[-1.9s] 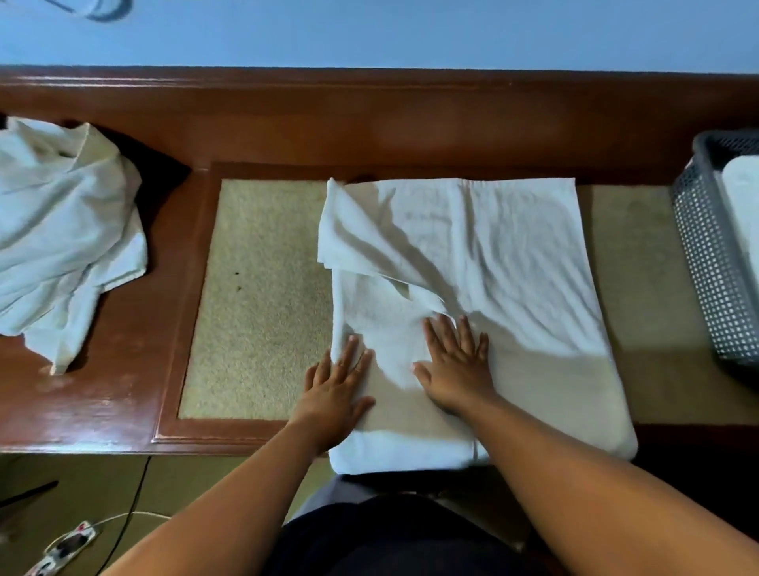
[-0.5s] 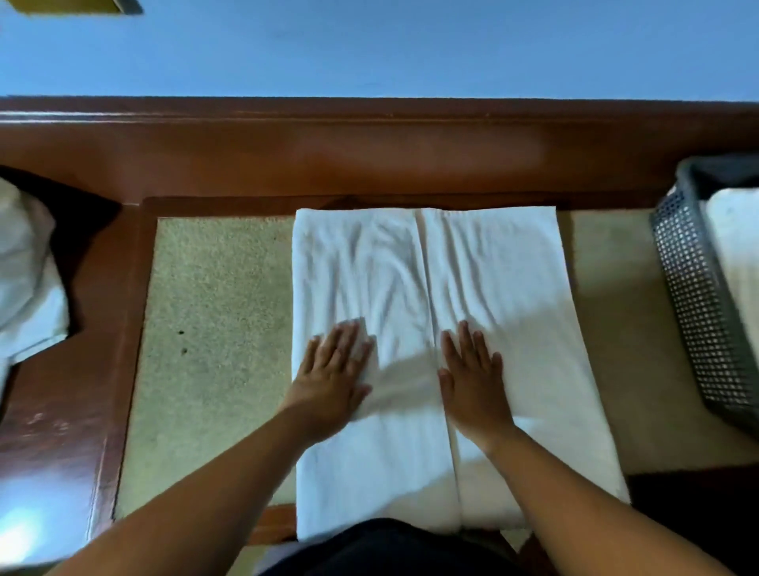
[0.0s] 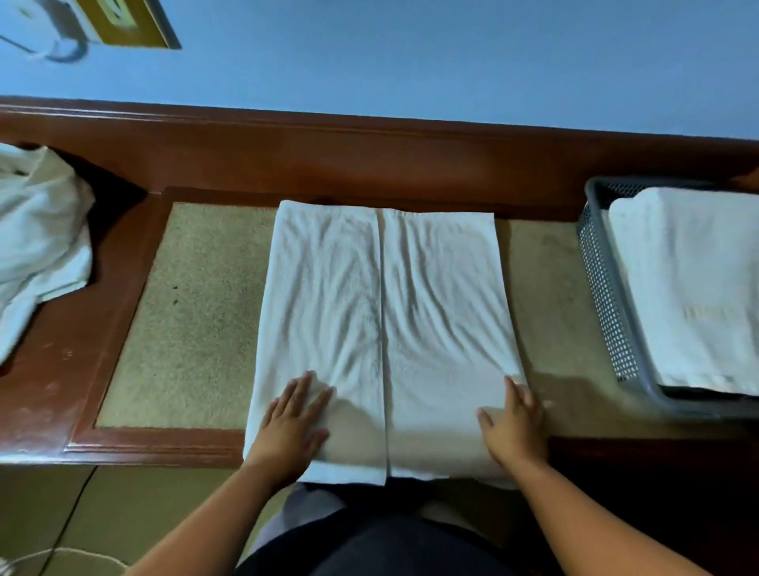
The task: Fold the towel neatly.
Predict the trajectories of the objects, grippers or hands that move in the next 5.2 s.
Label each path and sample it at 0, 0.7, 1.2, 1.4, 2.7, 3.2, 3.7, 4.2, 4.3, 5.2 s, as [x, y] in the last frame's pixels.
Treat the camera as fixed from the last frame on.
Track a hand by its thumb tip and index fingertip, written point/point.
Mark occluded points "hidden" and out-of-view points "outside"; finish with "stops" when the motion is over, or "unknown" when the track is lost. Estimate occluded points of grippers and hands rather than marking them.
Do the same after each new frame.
white hotel towel with gold lettering: [385, 335] [385, 352] [330, 361] [331, 353] [326, 351] [333, 327] [336, 311] [334, 302] [334, 308] [319, 348]
left hand: [323, 425]/[329, 383] [314, 458]/[319, 426] [271, 427]/[270, 453] [311, 470]/[284, 490] [250, 458]/[252, 458] [297, 355]/[297, 334] [322, 223]/[322, 222] [290, 217]/[292, 232] [296, 213]/[296, 229] [251, 445]/[255, 437]
right hand: [479, 412]/[512, 381] [494, 440]/[499, 430] [298, 467]/[305, 420] [354, 485]/[350, 478] [354, 464]/[356, 435] [353, 409]/[351, 365] [356, 292]/[368, 258] [344, 234]/[353, 209] [346, 243]/[353, 217] [367, 471]/[393, 427]

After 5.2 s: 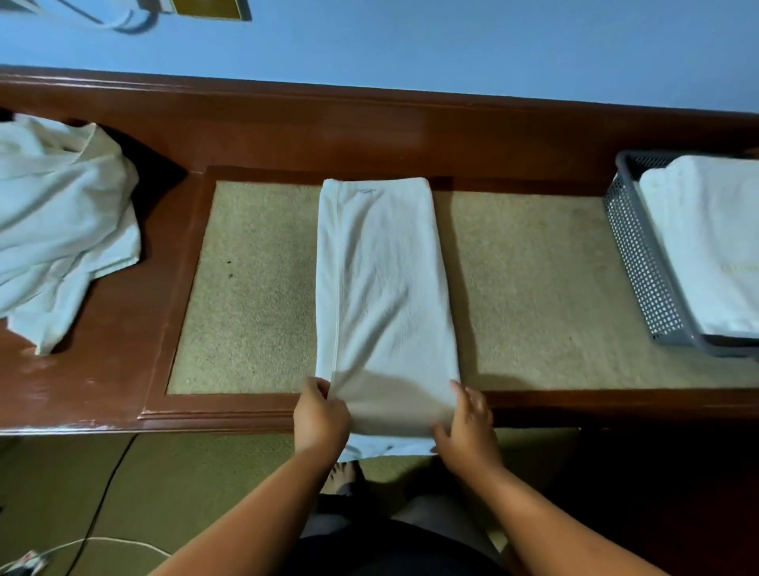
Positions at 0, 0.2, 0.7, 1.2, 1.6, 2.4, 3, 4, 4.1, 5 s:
white hotel towel with gold lettering: [383, 311] [385, 309] [386, 344] [401, 423] [404, 492] [403, 521] [400, 394] [386, 318] [387, 315] [410, 141]
left hand: [328, 402]/[331, 394] [345, 412]/[301, 414] [355, 488]/[341, 486] outside/[345, 574] outside outside [341, 361]/[344, 344] [329, 238]/[329, 244] [331, 237]/[326, 245] [331, 150]/[328, 127]
right hand: [435, 425]/[454, 384] [431, 414]/[453, 416] [422, 473]/[430, 475] [464, 555]/[469, 556] outside [513, 572]/[494, 561] [481, 366]/[480, 346] [432, 237]/[438, 249] [432, 237]/[437, 250] [481, 187]/[492, 157]

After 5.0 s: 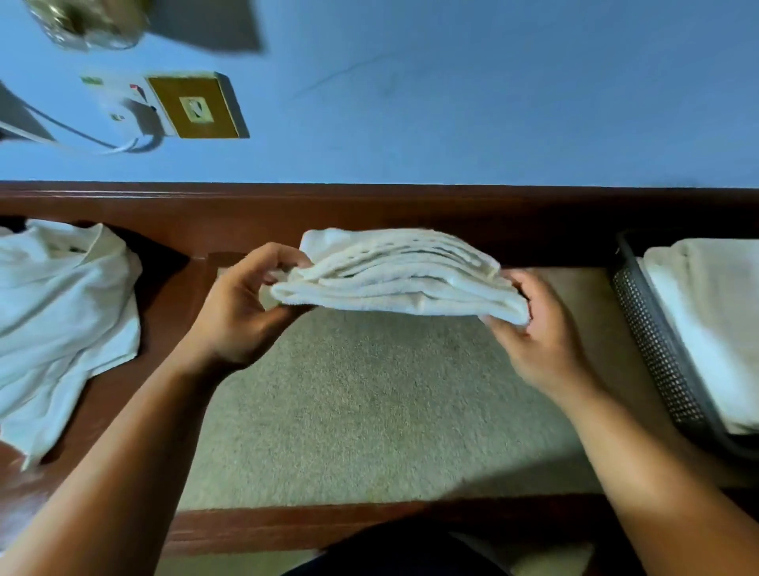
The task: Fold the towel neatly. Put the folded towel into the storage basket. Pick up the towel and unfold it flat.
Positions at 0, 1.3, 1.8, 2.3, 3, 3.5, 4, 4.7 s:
white hotel towel with gold lettering: [400, 276] [371, 404] [586, 367] outside outside outside outside hidden
left hand: [319, 296]/[315, 272] [326, 455]/[321, 457] [507, 343]/[518, 336] outside outside/[730, 339] outside [688, 383]/[653, 301] outside
right hand: [476, 312]/[486, 282] [410, 463]/[410, 463] [634, 360]/[619, 357] outside outside outside [756, 387]/outside [31, 556]/[15, 498]

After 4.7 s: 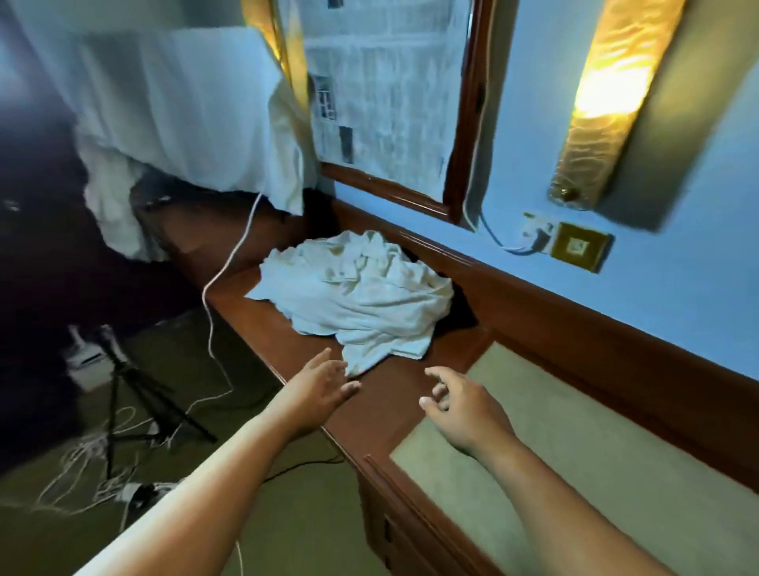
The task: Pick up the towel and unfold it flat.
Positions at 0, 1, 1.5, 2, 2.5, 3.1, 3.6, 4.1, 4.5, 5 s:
second white hotel towel with gold lettering: [362, 306] [375, 336] [367, 325] [387, 129] outside outside [520, 61] [555, 261] [663, 388] outside
left hand: [362, 389]/[347, 366] [319, 278]/[324, 272] [349, 232]/[359, 216] outside outside outside outside outside unknown
right hand: [421, 399]/[423, 371] [377, 284]/[385, 275] [368, 205]/[369, 205] [342, 13]/outside outside outside outside outside unknown

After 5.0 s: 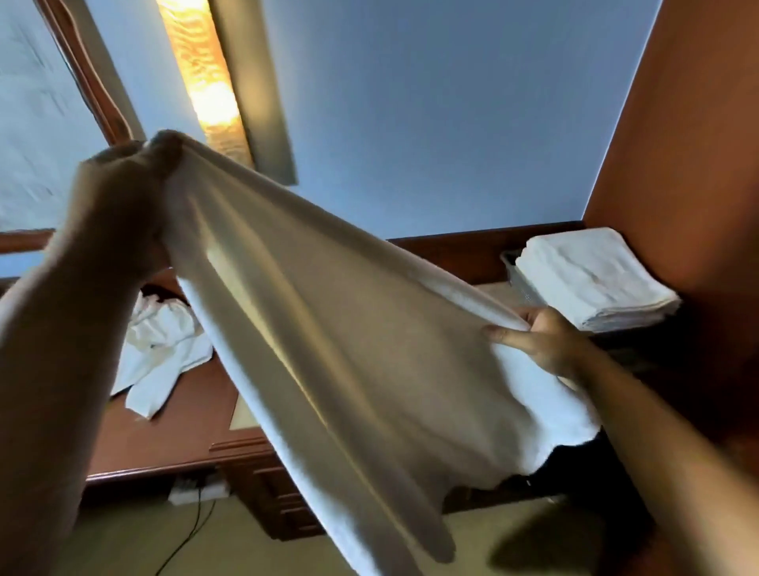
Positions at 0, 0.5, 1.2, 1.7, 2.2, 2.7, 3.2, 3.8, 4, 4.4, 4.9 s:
second white hotel towel with gold lettering: [374, 368] [414, 458] [352, 443] [383, 521] [466, 475] [458, 459] [424, 434] [459, 518] [449, 524] [457, 535] [470, 524]
left hand: [179, 128]/[193, 161] [411, 390]/[405, 388] [307, 363]/[303, 375] [404, 394]/[417, 357] [324, 427]/[334, 436] [404, 452]/[398, 448] [328, 336]/[332, 355] [439, 384]/[442, 383] [438, 426]/[457, 396] [454, 396]/[450, 402] [462, 387]/[454, 396]
right hand: [482, 332]/[496, 334] [395, 366]/[403, 354] [460, 374]/[450, 367] [375, 430]/[373, 420] [496, 334]/[506, 347] [505, 343]/[504, 355] [519, 365]/[515, 371] [460, 388]/[479, 372] [472, 395]/[490, 387] [481, 398]/[502, 391] [482, 420]/[481, 416]

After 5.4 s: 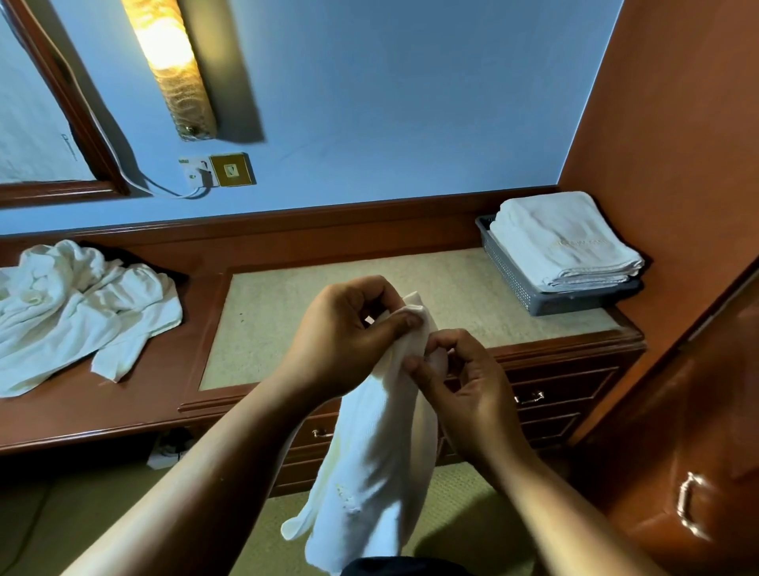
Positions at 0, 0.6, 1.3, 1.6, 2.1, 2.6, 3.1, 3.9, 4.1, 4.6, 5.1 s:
second white hotel towel with gold lettering: [374, 451] [363, 431] [374, 402] [368, 399] [359, 419] [379, 441] [389, 436] [413, 427] [392, 456] [377, 453] [430, 467]
left hand: [415, 313]/[403, 323] [370, 290]/[364, 292] [218, 273]/[212, 281] [213, 295]/[220, 293] [256, 295]/[268, 300] [324, 278]/[348, 277] [385, 269]/[420, 265] [397, 335]/[389, 360] [416, 346]/[405, 361] [393, 354]/[393, 348] [343, 470]/[329, 480]
right hand: [409, 358]/[419, 356] [371, 398]/[374, 397] [483, 373]/[509, 380] [493, 362]/[504, 377] [481, 374]/[479, 372] [458, 386]/[457, 374] [417, 326]/[414, 325] [467, 291]/[458, 253] [454, 354]/[424, 310] [424, 357]/[454, 375] [393, 341]/[443, 348]

